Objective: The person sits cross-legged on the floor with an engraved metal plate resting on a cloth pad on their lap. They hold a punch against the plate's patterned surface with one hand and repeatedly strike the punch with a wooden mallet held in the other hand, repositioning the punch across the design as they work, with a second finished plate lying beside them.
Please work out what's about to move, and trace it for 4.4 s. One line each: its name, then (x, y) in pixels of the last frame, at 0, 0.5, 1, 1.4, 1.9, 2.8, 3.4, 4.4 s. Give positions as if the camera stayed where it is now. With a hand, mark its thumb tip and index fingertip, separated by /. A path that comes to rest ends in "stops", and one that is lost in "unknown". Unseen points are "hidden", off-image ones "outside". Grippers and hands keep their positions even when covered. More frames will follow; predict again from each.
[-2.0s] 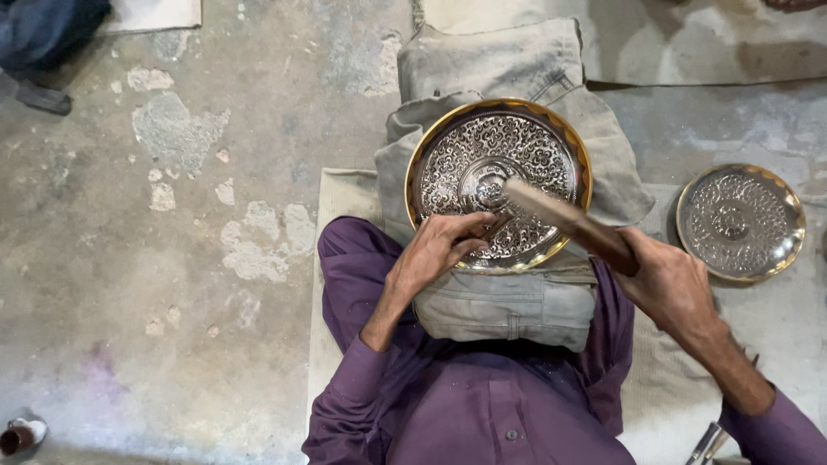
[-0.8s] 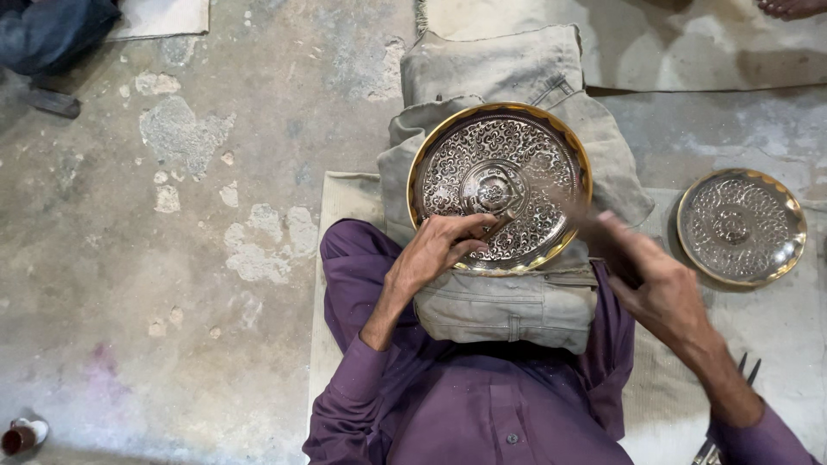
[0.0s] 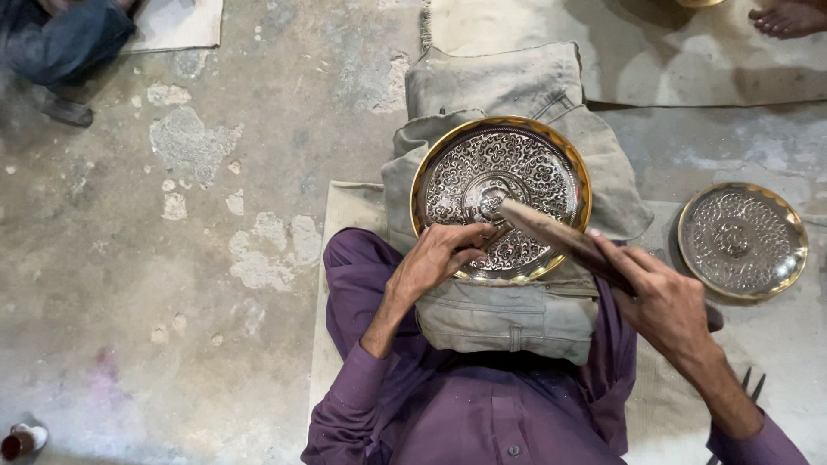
long wooden mallet stick: (600, 258) (597, 258) (598, 259) (601, 228) (594, 132) (631, 218) (613, 217) (620, 215)
small metal punch: (495, 238) (495, 236) (495, 234) (453, 214) (424, 216) (507, 232) stops
left hand: (486, 256)/(495, 225) (485, 257)/(492, 225) (483, 257)/(491, 227) (457, 233)/(460, 208) (433, 233)/(423, 204) (506, 259)/(505, 225) stops
right hand: (604, 285)/(597, 238) (602, 287)/(595, 241) (599, 286)/(595, 237) (597, 260)/(614, 224) (584, 181)/(606, 150) (620, 260)/(638, 210) (631, 253)/(617, 199) (630, 258)/(627, 212)

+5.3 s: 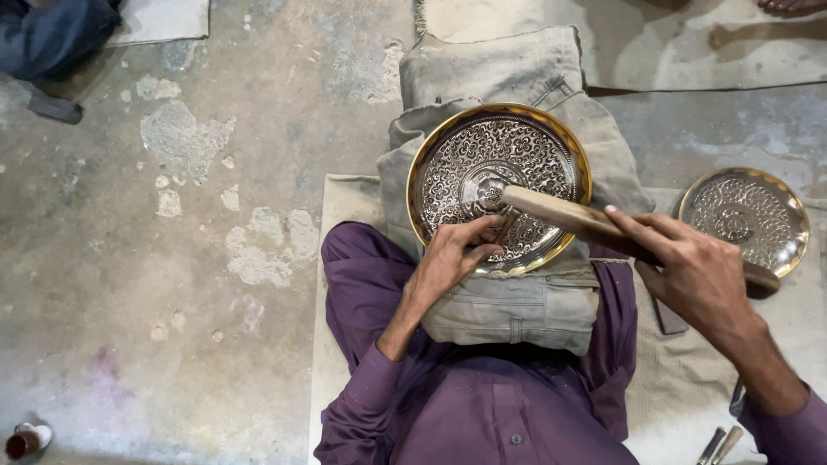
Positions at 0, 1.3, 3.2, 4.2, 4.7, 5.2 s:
long wooden mallet stick: (627, 236) (621, 233) (539, 287) (626, 223) (602, 223) (611, 235)
small metal punch: (505, 227) (503, 228) (476, 229) (493, 221) (500, 220) (500, 221)
left hand: (500, 249)/(506, 217) (494, 247)/(499, 220) (479, 248)/(474, 218) (494, 244)/(495, 215) stops

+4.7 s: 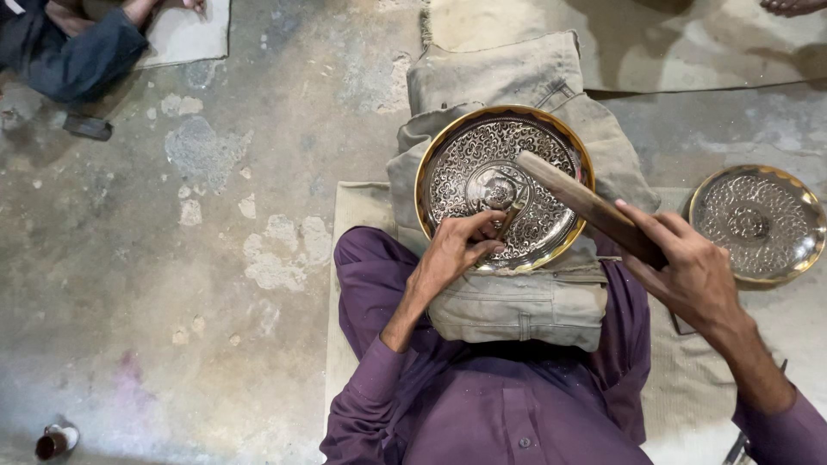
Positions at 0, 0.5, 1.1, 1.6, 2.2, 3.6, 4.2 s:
long wooden mallet stick: (610, 222) (620, 233) (627, 240) (628, 242) (619, 235) (610, 230) (610, 244)
right hand: (622, 257)/(625, 202) (625, 262)/(615, 208) (632, 267)/(618, 216) (629, 269)/(616, 217) (624, 268)/(623, 218) (613, 263)/(616, 207) (617, 272)/(611, 219)

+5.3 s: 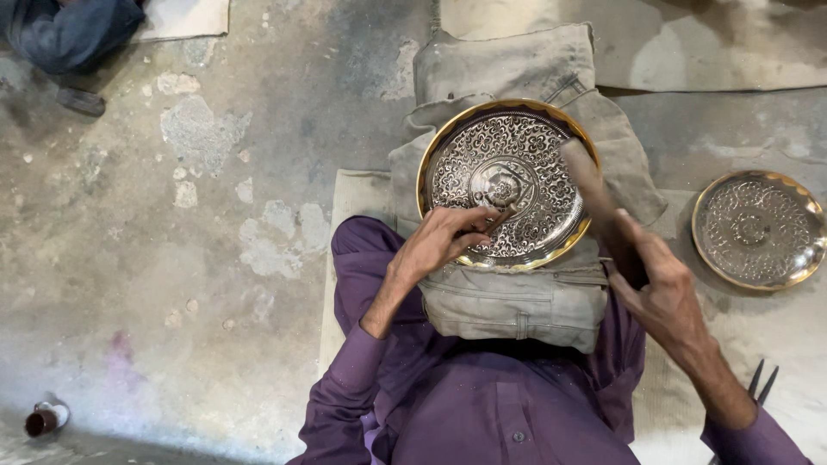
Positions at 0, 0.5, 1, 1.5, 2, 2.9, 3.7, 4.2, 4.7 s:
long wooden mallet stick: (610, 225) (609, 230) (604, 239) (596, 248) (596, 252) (608, 226) (648, 177) (622, 199) (613, 216)
small metal punch: (498, 223) (497, 221) (494, 221) (492, 221) (492, 223) (440, 202) (420, 216) (503, 219) (504, 221)
left hand: (487, 240)/(498, 209) (486, 240)/(497, 210) (485, 239)/(497, 210) (482, 238)/(493, 209) (481, 238)/(494, 209) (453, 220)/(452, 191) (434, 239)/(421, 210) (504, 241)/(503, 209) (502, 243)/(506, 210)
right hand: (609, 270)/(616, 217) (609, 269)/(618, 214) (606, 272)/(614, 216) (604, 271)/(609, 217) (601, 277)/(605, 225) (606, 275)/(616, 226) (601, 227)/(625, 175) (593, 262)/(611, 221) (619, 249)/(618, 194)

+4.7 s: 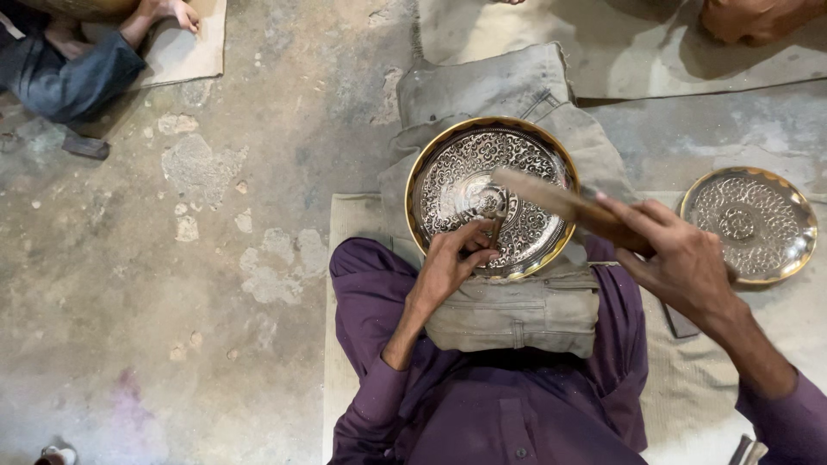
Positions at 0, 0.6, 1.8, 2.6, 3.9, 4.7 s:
long wooden mallet stick: (601, 221) (612, 228) (603, 209) (606, 231) (612, 248) (615, 252)
right hand: (611, 252)/(603, 198) (621, 249)/(610, 200) (626, 256)/(617, 207) (620, 262)/(613, 208) (618, 275)/(607, 229) (623, 276)/(607, 234)

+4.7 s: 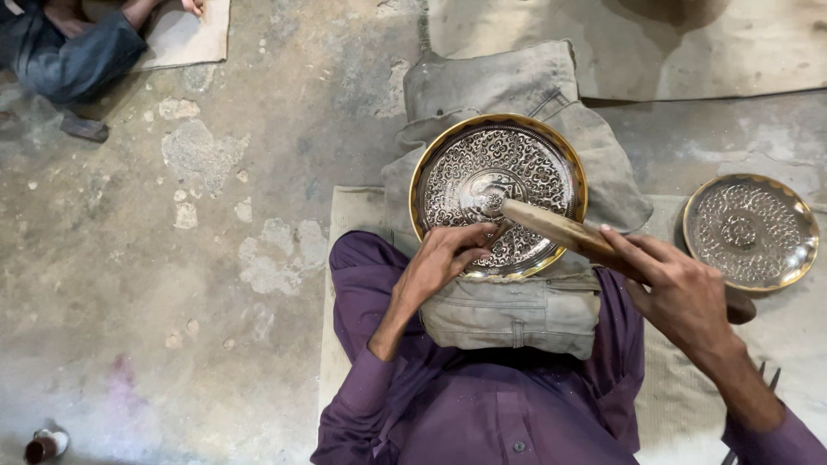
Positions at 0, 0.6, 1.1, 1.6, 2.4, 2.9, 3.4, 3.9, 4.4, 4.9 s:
long wooden mallet stick: (616, 254) (695, 285) (644, 172) (586, 116) (666, 219) (643, 149) (619, 106) (625, 107) (644, 123) (649, 120)
small metal punch: (496, 235) (388, 249) (317, 258) (382, 227) (495, 134) (501, 137) (501, 141) stops
left hand: (488, 251)/(497, 223) (332, 269)/(328, 256) (327, 251)/(328, 243) (394, 227)/(387, 218) (504, 156)/(492, 118) (510, 159)/(500, 122) stops
right hand: (623, 279)/(609, 236) (556, 295)/(570, 285) (605, 233)/(622, 213) (576, 178)/(598, 152) (562, 266)/(573, 259) (641, 200)/(665, 142) (654, 145)/(649, 84) (657, 134)/(630, 79) (639, 132)/(616, 81) (647, 116)/(607, 87)

